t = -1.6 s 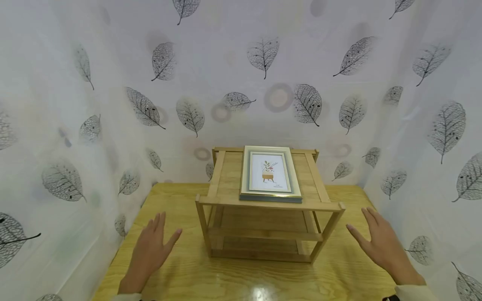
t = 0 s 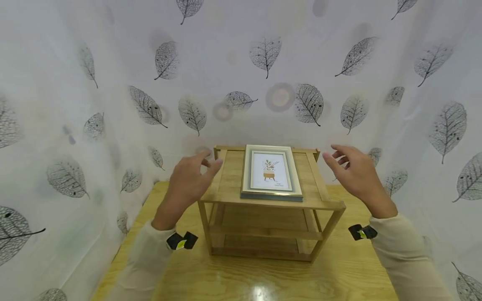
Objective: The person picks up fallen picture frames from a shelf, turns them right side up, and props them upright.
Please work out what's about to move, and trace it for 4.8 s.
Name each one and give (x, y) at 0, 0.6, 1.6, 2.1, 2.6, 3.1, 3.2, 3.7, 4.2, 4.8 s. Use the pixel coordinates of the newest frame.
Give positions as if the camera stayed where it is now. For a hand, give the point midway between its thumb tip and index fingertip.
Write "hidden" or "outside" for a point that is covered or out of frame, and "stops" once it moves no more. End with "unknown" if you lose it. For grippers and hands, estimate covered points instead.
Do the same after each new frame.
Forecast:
gold picture frame with plant print: (270, 172) (270, 172) (270, 172) (270, 172) (271, 171) (271, 166) (271, 164) (272, 160) (273, 156) (274, 152)
left hand: (217, 158) (243, 166) (243, 182) (244, 181) (245, 179) (246, 175) (247, 173) (247, 168) (247, 165) (249, 163)
right hand: (327, 151) (305, 161) (295, 179) (298, 179) (299, 179) (294, 172) (293, 171) (295, 165) (298, 162) (301, 160)

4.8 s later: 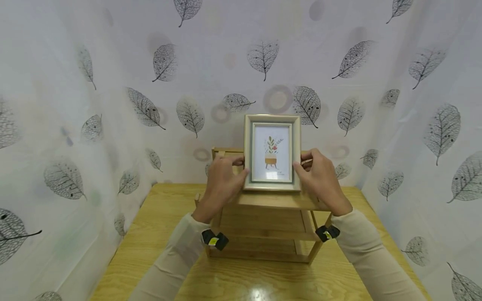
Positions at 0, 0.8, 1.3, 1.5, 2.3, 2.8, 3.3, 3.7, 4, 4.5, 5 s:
right hand: (299, 161) (300, 159) (300, 160) (301, 160) (303, 163) (303, 163) (302, 163) (307, 154) (309, 140) (289, 111) (252, 118)

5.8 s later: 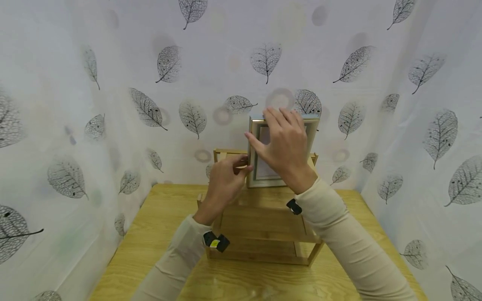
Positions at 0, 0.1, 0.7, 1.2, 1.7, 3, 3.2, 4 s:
left hand: (253, 163) (253, 163) (256, 165) (259, 167) (261, 168) (258, 170) (259, 173) (267, 178)
right hand: (255, 123) (256, 122) (256, 125) (259, 128) (262, 127) (276, 129) (276, 130) (280, 131)

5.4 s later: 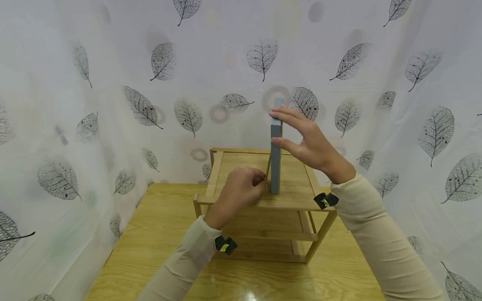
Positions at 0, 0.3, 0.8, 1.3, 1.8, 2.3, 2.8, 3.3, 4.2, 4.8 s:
gold picture frame with plant print: (276, 148) (275, 148) (273, 149) (270, 150) (267, 149) stops
left hand: (266, 181) (263, 181) (257, 179) (250, 179) (247, 177) (247, 177) (258, 170) (269, 169) (266, 168) (263, 168)
right hand: (271, 127) (269, 127) (266, 128) (259, 128) (254, 129) (253, 129) (253, 127) (253, 127) (264, 108) (265, 109)

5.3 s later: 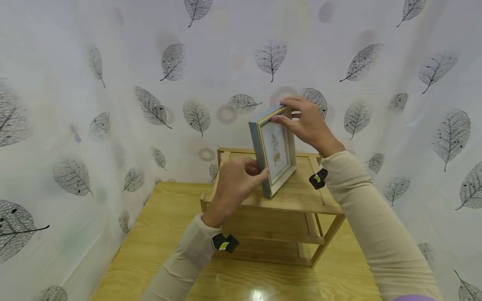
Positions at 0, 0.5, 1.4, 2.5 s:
left hand: (265, 170) (262, 167) (259, 162) (256, 156)
right hand: (276, 111) (283, 112) (296, 111) (306, 113)

